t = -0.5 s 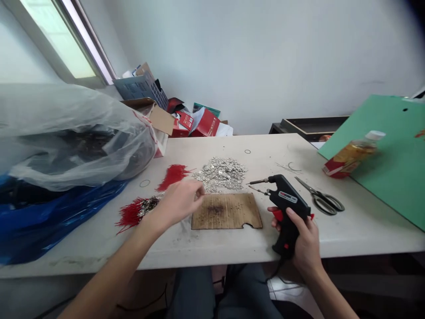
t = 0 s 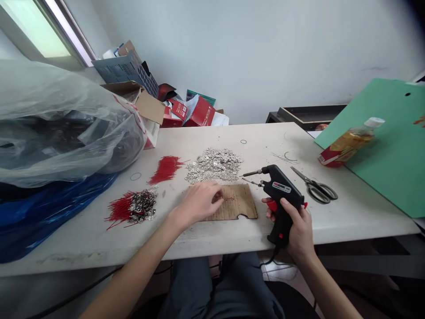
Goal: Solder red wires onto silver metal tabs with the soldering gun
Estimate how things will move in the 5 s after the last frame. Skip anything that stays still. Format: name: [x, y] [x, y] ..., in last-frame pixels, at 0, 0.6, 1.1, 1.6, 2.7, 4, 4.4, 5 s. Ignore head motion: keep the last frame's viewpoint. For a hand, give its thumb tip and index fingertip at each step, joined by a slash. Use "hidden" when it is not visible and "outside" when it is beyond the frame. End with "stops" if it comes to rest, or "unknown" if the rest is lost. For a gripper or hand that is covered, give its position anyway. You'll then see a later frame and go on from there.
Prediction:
black and red soldering gun: [282, 195] [280, 193] [287, 189] [260, 140] [265, 146] [264, 146] [264, 147] [268, 145]
small silver metal tab: hidden hidden hidden [208, 174] [238, 194] stops
left hand: [220, 198]/[220, 201] [225, 196]/[224, 198] [210, 175]/[213, 170] [211, 175]/[212, 175] [238, 194]/[242, 197] [241, 197]/[239, 199] [240, 197]/[237, 199] [231, 195]/[228, 198]
right hand: [279, 196]/[271, 198] [277, 195]/[270, 198] [284, 188]/[273, 192] [259, 141]/[255, 143] [264, 145]/[257, 146] [263, 145]/[257, 147] [263, 145]/[257, 147] [267, 144]/[261, 145]

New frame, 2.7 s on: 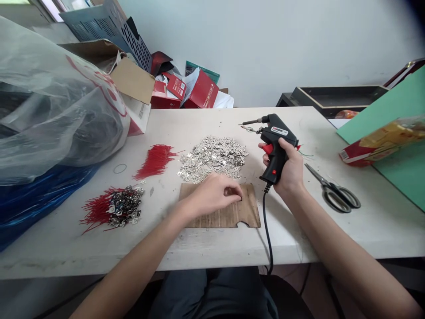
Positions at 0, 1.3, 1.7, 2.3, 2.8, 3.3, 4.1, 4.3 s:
black and red soldering gun: [279, 138] [278, 139] [278, 140] [284, 138] [316, 212] [293, 215] stops
left hand: [239, 197]/[244, 201] [243, 200]/[239, 202] [241, 201]/[238, 202] [231, 199]/[227, 202] [214, 202]/[212, 206] [211, 200]/[212, 202] [211, 192]/[216, 195] [211, 191]/[216, 195]
right hand: [278, 137]/[268, 138] [277, 138]/[268, 139] [276, 138]/[268, 140] [284, 136]/[273, 137] [300, 217]/[295, 219] [288, 225]/[281, 230] [287, 223]/[284, 240] [287, 223]/[280, 234]

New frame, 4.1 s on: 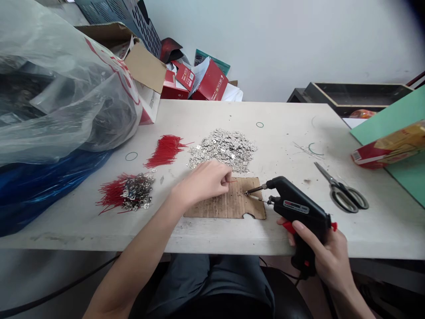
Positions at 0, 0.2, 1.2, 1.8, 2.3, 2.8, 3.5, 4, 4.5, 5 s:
right hand: [294, 217]/[290, 233] [294, 217]/[286, 228] [294, 216]/[284, 223] [295, 216]/[285, 222] [294, 217]/[286, 227] [295, 217]/[286, 224] [294, 216]/[289, 228] [295, 217]/[287, 226] [295, 217]/[286, 226] [294, 216]/[289, 229]

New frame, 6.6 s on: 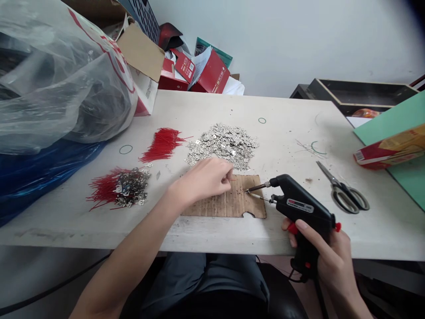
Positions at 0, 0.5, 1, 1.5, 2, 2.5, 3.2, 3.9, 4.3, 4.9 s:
left hand: [221, 181]/[223, 184] [222, 184]/[222, 186] [222, 185]/[224, 191] [222, 186]/[224, 191] [224, 186]/[223, 191] [224, 186]/[224, 191] [224, 186]/[223, 192] [227, 190]/[227, 194] stops

